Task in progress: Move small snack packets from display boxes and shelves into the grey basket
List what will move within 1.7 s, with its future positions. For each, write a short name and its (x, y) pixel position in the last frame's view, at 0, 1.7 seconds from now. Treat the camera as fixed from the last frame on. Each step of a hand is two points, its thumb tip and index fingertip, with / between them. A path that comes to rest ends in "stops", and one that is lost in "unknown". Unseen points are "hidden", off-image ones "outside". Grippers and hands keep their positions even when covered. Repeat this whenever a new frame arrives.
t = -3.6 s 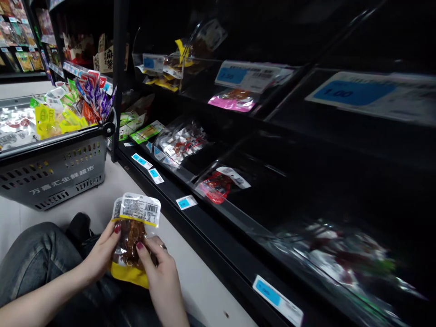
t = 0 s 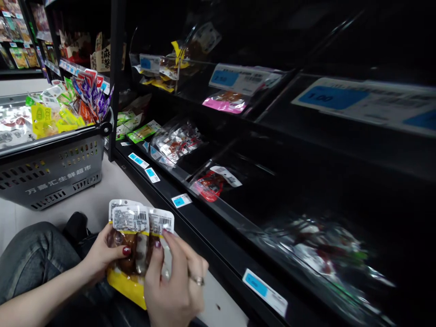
yellow-edged clear packet of brown meat: (125, 247) (106, 219)
left hand: (131, 247)/(128, 222) (107, 215)/(118, 212)
right hand: (156, 247)/(159, 228) (136, 231)/(133, 232)

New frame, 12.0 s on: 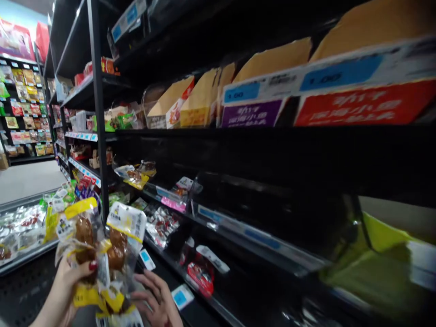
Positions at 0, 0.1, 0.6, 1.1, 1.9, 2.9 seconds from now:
bunch of yellow-edged meat snack packets: (83, 250) (89, 280) (88, 300) (82, 295) outside outside
yellow-edged clear packet of brown meat: (119, 250) (126, 288) (120, 303) (153, 294) (129, 298) outside
left hand: (97, 260)/(92, 244) (101, 298)/(95, 275) (91, 314)/(92, 293) (87, 310)/(88, 287) outside/(113, 319) outside/(111, 312)

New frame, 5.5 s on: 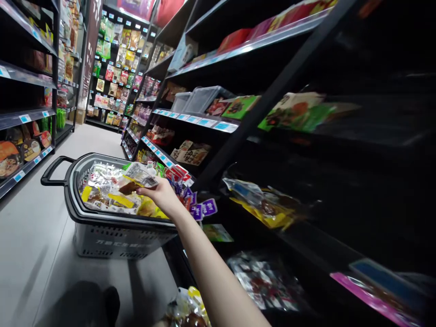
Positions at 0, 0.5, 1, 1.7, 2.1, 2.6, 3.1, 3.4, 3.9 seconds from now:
bunch of yellow-edged meat snack packets: hidden hidden (184, 318) outside outside outside outside stops
yellow-edged clear packet of brown meat: (135, 181) (122, 194) (119, 197) (116, 196) (116, 196) hidden hidden hidden hidden
right hand: (136, 190)/(135, 181) (128, 202)/(131, 201) (128, 209)/(128, 206) outside outside outside outside outside outside

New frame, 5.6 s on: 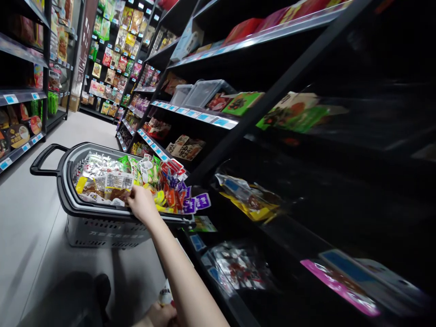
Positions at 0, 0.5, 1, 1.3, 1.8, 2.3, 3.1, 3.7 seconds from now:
bunch of yellow-edged meat snack packets: hidden (170, 299) (172, 310) (175, 326) (185, 321) outside outside outside
right hand: (129, 196)/(125, 196) (128, 203)/(128, 202) (124, 194)/(125, 193) (129, 195)/(131, 195) outside outside outside outside

